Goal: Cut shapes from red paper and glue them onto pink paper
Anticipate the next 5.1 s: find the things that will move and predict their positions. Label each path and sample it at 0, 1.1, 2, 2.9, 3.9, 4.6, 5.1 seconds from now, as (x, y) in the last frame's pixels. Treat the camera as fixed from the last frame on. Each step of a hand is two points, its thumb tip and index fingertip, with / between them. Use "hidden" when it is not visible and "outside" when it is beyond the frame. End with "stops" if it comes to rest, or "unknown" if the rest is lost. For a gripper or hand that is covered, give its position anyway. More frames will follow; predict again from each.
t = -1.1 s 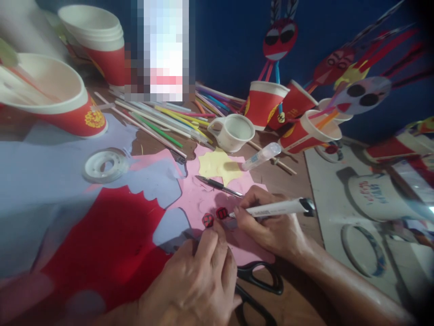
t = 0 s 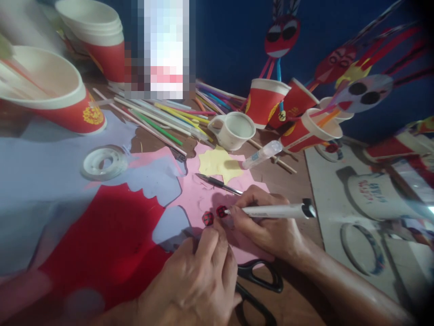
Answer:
white marker: (270, 212) (295, 205) hidden hidden hidden (150, 299) (152, 304)
black marker cap: (308, 206) (308, 206) (308, 206) (308, 206) (306, 185) (215, 222) (210, 231)
right hand: (235, 207)/(239, 215) (242, 201)/(249, 212) (272, 221)/(258, 210) (233, 200)/(224, 204) (313, 197)/(303, 194) (230, 224)/(222, 213) (225, 230)/(216, 223)

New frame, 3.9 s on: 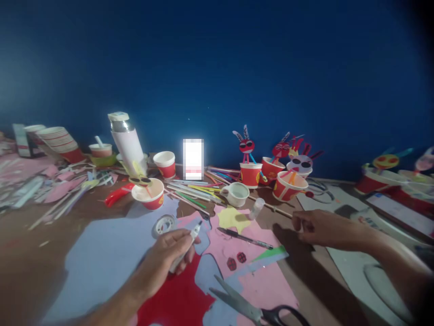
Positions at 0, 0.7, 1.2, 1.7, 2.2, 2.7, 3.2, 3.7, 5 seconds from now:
white marker: (185, 246) (210, 271) (212, 275) (215, 276) (218, 282) (231, 278) (280, 240) stops
black marker cap: (299, 226) (233, 249) (231, 257) (228, 265) (227, 275) (255, 250) (282, 230) stops
left hand: (192, 234)/(196, 247) (216, 272)/(212, 285) (218, 275)/(210, 293) (218, 275)/(213, 294) (222, 280)/(216, 304) (214, 263)/(222, 279) (182, 228)/(185, 240) (186, 232)/(191, 245) (199, 243)/(201, 261)
right hand: (307, 235)/(300, 234) (238, 247)/(235, 243) (238, 253)/(233, 250) (237, 262)/(227, 256) (234, 274)/(226, 280) (260, 254)/(252, 258) (286, 221)/(284, 222) (247, 258)/(238, 254) (247, 253)/(241, 256)

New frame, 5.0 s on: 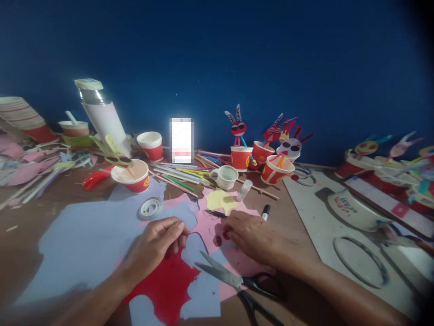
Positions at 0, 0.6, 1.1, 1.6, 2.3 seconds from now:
small red paper cutout: (226, 234) (227, 234) (229, 231) (232, 228) (214, 239)
left hand: (185, 223)/(187, 239) (193, 233)/(197, 244) (218, 248)/(229, 246) (211, 241)/(224, 239) (209, 237)/(212, 241)
right hand: (232, 231)/(226, 234) (232, 230)/(228, 231) (235, 229)/(228, 230) (239, 223)/(237, 226) (225, 233)/(221, 236)

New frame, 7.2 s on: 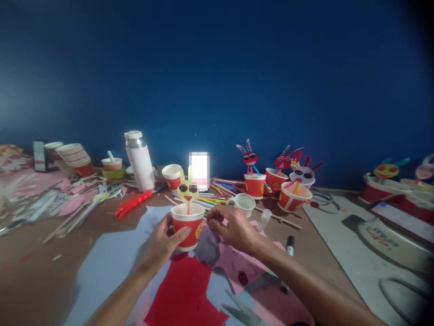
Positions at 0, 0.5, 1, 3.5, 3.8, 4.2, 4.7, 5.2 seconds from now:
small red paper cutout: (206, 219) (204, 216) (206, 217) (210, 223) (209, 222) (207, 225) (217, 234) (228, 242)
red paper cup with yellow bunny figure: (188, 225) (186, 226) (183, 222) hidden (161, 208) (161, 208) (158, 210) (158, 210)
right hand: (212, 222)/(206, 222) (209, 223)/(205, 215) (209, 213)/(208, 223) (211, 215)/(207, 217) (211, 219)/(206, 219) (210, 222)/(204, 223) (204, 231)/(192, 231) (227, 246)/(215, 238)

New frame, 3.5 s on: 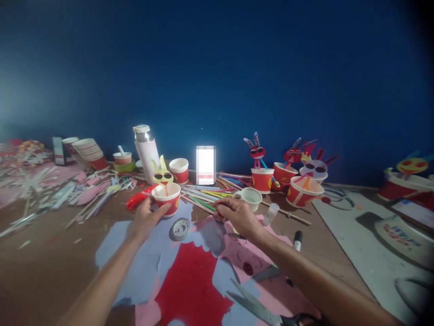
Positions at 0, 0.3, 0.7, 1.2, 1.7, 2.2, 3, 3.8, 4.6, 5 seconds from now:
small red paper cutout: (216, 214) (215, 213) (213, 216) (223, 224) (233, 233) (244, 242) (256, 255) (257, 251) hidden hidden
glue stick: (271, 215) (271, 215) (271, 215) (271, 215) (271, 215) (271, 215) (272, 210) (218, 229) (226, 250) (227, 250)
right hand: (217, 206)/(213, 208) (217, 210)/(211, 210) (215, 213)/(209, 214) (209, 221)/(198, 221) (232, 236)/(220, 228) (285, 204)/(278, 195) (275, 212)/(268, 204) (259, 245)/(254, 248) (255, 265)/(248, 265) (253, 261)/(249, 266)

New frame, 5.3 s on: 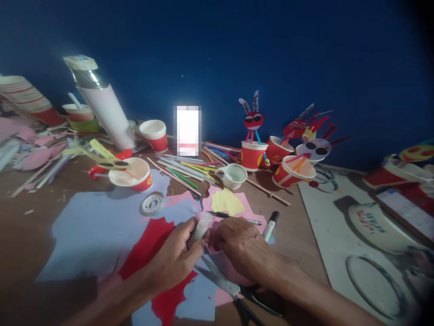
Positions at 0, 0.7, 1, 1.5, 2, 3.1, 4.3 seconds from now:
glue stick: (201, 228) (185, 215) (182, 213) (185, 214) (192, 217) (216, 249) (208, 251)
left hand: (203, 239)/(203, 241) (192, 226)/(195, 223) (190, 222)/(192, 221) (189, 222)/(192, 220) (191, 220)/(196, 230) (141, 211)/(151, 221) (211, 246)/(207, 244)
right hand: (223, 241)/(217, 244) (221, 232)/(219, 240) (219, 240)/(218, 244) (223, 244)/(223, 249) (225, 238)/(221, 241) (222, 264)/(227, 267) (223, 265)/(218, 278)

